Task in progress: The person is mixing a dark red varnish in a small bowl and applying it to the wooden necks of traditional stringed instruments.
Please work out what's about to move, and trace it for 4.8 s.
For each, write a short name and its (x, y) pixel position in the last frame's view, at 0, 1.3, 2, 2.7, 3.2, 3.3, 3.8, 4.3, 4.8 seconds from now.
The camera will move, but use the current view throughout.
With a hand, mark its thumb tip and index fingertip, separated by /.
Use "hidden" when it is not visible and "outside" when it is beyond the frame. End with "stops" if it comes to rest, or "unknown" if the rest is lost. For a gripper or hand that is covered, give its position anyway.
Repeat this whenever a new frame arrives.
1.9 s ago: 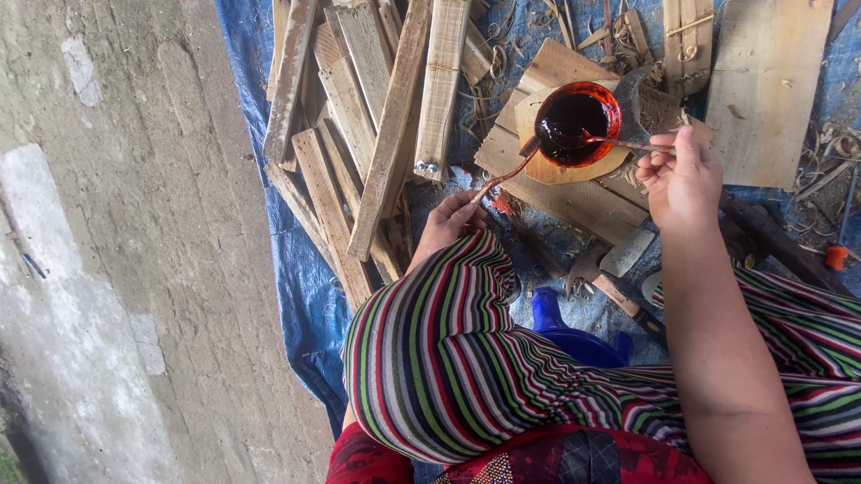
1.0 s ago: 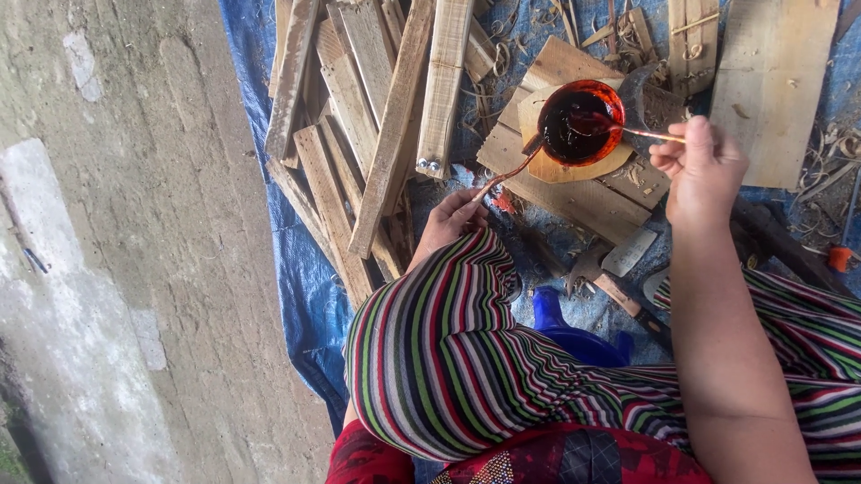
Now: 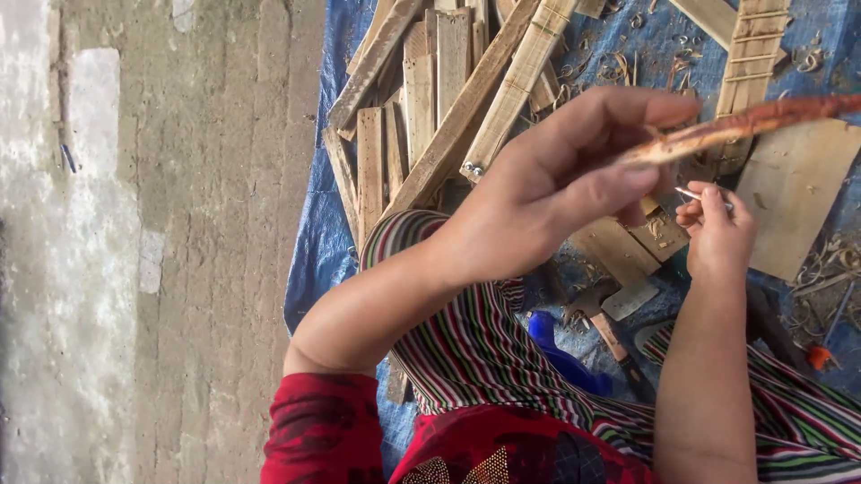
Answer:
red-stained toothbrush: (760, 120) (701, 117) (687, 120) (690, 124) (718, 119) (717, 120) (713, 119) stops
left hand: (642, 178)/(685, 112) (618, 157)/(654, 124) (627, 158)/(657, 125) (623, 159)/(652, 135) stops
right hand: (710, 188)/(691, 187) (702, 183)/(688, 178) (703, 182)/(689, 183) (711, 188)/(699, 181) (713, 189)/(688, 194) (719, 188)/(693, 189) (704, 188)/(686, 181) (728, 184)/(696, 191) (705, 188)/(685, 188)

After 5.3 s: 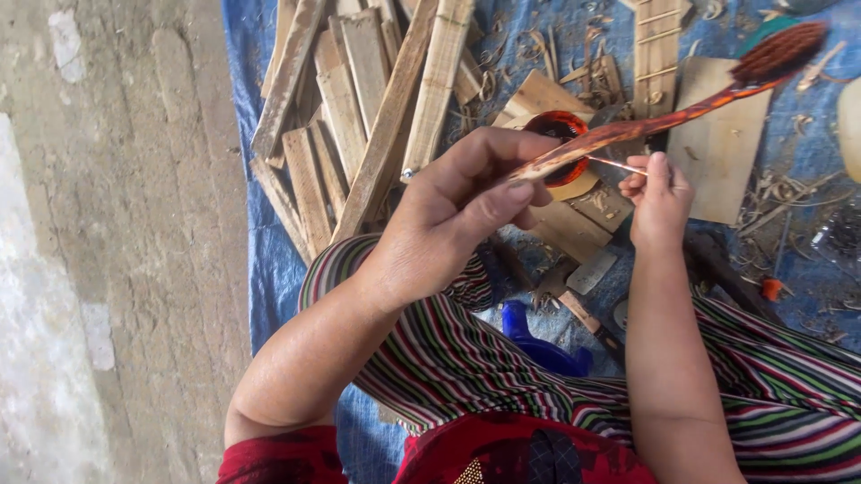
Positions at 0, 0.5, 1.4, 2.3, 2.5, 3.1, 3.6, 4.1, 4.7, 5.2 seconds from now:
red-stained toothbrush: (632, 129) (621, 130) (629, 127) (610, 133) stops
thin metal spoon: (612, 164) (598, 151) (611, 159) (605, 173) (616, 163) (622, 161) (606, 177) (616, 164) (609, 169) (611, 170)
right hand: (659, 154)/(632, 159) (624, 161)/(614, 154) (639, 158)/(627, 156) (635, 157)/(610, 165) (641, 152)/(619, 155) (639, 153)/(623, 156) (632, 161)/(611, 171) (626, 155)/(612, 160) (620, 158)/(608, 159) (625, 164)/(611, 167)

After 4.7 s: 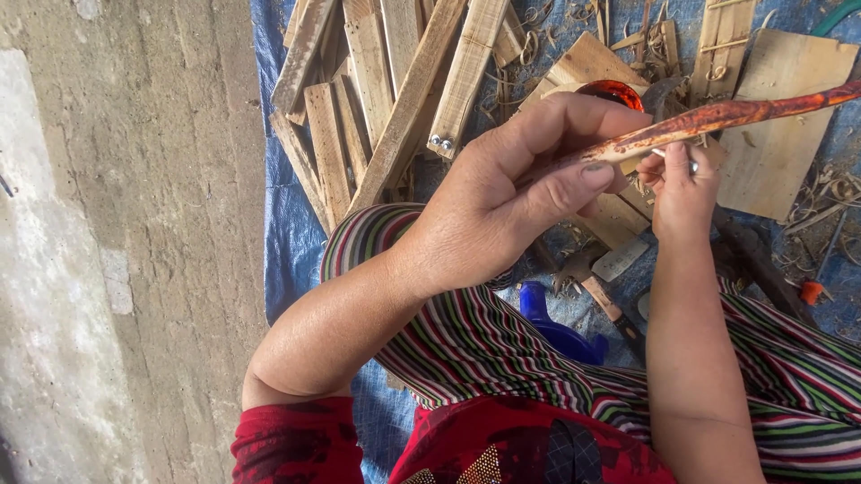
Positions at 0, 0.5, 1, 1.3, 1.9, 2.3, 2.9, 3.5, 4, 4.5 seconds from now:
red-stained toothbrush: (724, 114) (725, 115) (727, 112) (724, 111) (701, 106) (547, 115) (545, 124) (543, 128) (538, 127) (532, 120)
thin metal spoon: (659, 152) (661, 153) (656, 150) (653, 148) (647, 144) (660, 138) (661, 145) (644, 147) (655, 142) (638, 149)
left hand: (603, 176)/(639, 128) (602, 176)/(639, 128) (601, 177)/(638, 126) (600, 175)/(632, 122) (583, 158)/(605, 113) (521, 120)/(520, 114) (530, 118)/(530, 128) (517, 123)/(533, 130) (509, 120)/(525, 128) (505, 110)/(520, 119)
right hand: (675, 140)/(660, 141) (678, 147)/(661, 149) (699, 153)/(675, 150) (703, 158)/(677, 151) (696, 153)/(669, 145) (721, 150)/(690, 142) (692, 153)/(674, 149) (687, 161)/(673, 160) (712, 150)/(687, 154) (685, 147)/(654, 148)

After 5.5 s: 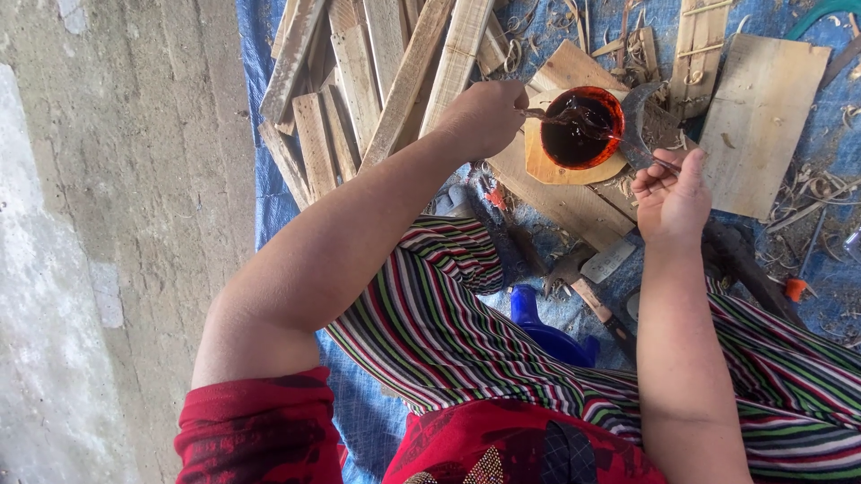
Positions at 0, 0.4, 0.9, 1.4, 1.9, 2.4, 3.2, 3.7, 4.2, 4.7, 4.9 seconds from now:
red-stained toothbrush: (533, 113) (529, 111) (529, 109) (528, 107) (529, 106) (528, 108) (527, 119) (518, 103) (522, 136) (540, 141) (565, 135)
thin metal spoon: (643, 152) (634, 146) (632, 159) (634, 143) (627, 152) (652, 143) (646, 151) (662, 154) stops
left hand: (517, 110)/(521, 116) (512, 108)/(516, 114) (512, 108)/(515, 114) (510, 104)/(515, 110) (504, 104)/(514, 111) (510, 105)/(515, 112) (508, 106)/(515, 118) (491, 101)/(495, 98) (506, 147)/(517, 140) (526, 151)/(522, 136) (550, 118)/(547, 131)
right hand: (699, 150)/(662, 154) (664, 149)/(644, 148) (678, 150)/(644, 159) (665, 152)/(645, 147) (668, 151)/(641, 155) (700, 148)/(671, 148) (700, 149)/(665, 153) (728, 153)/(686, 159) (727, 155)/(688, 157) (739, 155)/(694, 159) (741, 155)/(694, 160)

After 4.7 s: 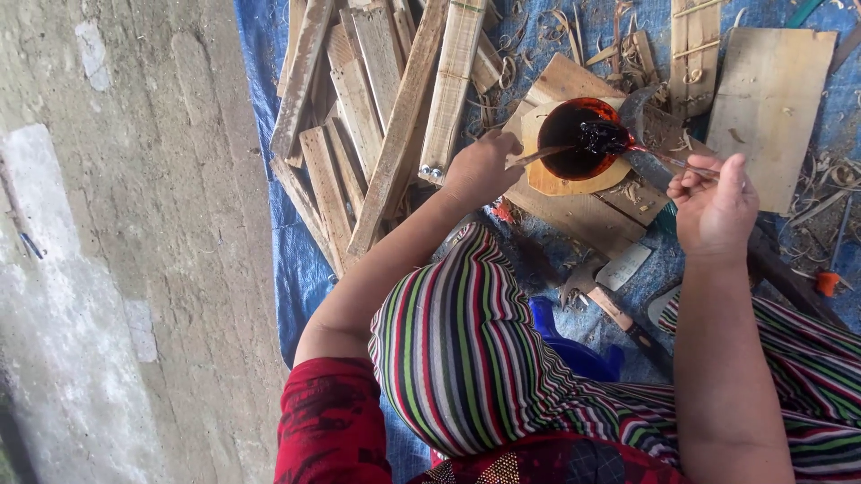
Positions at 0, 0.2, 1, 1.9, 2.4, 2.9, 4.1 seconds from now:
red-stained toothbrush: (535, 156) (558, 150) hidden (556, 170) (548, 152) (537, 154) (544, 143)
thin metal spoon: (667, 157) (666, 160) (664, 163) (653, 156) (632, 141) (625, 142) (626, 159)
left hand: (523, 167)/(518, 152) (542, 135)/(539, 148) (584, 129)/(574, 146) (576, 162)/(554, 155) (543, 153)/(517, 143) (529, 157)/(524, 157) (520, 159)/(518, 167)
right hand: (740, 156)/(695, 162) (740, 156)/(694, 163) (732, 152)/(687, 162) (686, 158)/(662, 157) (655, 162)/(649, 155) (642, 157)/(634, 148) (651, 166)/(638, 161)

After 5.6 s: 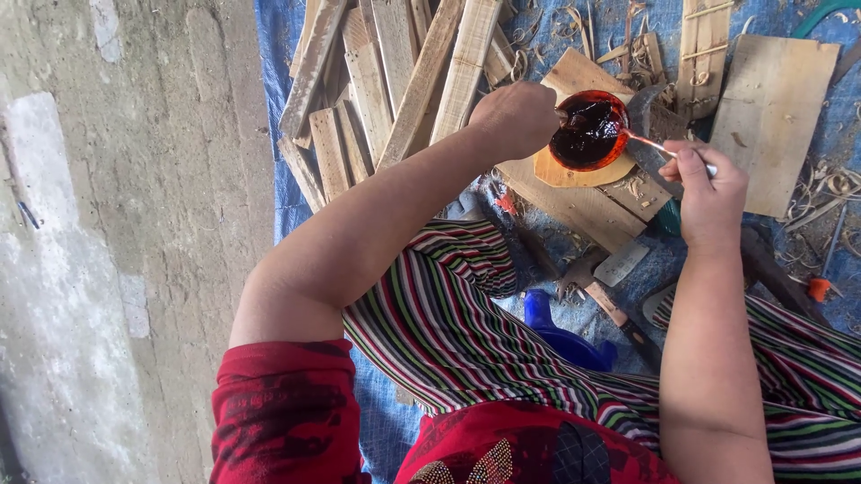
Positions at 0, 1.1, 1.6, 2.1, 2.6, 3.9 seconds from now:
red-stained toothbrush: (561, 117) (564, 136) (577, 137) (567, 118) (566, 130) (552, 144)
thin metal spoon: (648, 142) (653, 154) (693, 155) (699, 147) (682, 144) (622, 160)
left hand: (557, 110)/(545, 119) (547, 146)/(552, 138) (552, 148)/(563, 142) (535, 130)/(545, 126) (541, 137)/(548, 138) (531, 162)/(531, 158)
right hand: (686, 149)/(668, 145) (674, 177)/(664, 165) (726, 171)/(716, 156) (738, 169)/(727, 154) (714, 167)/(702, 151) (639, 173)/(631, 166)

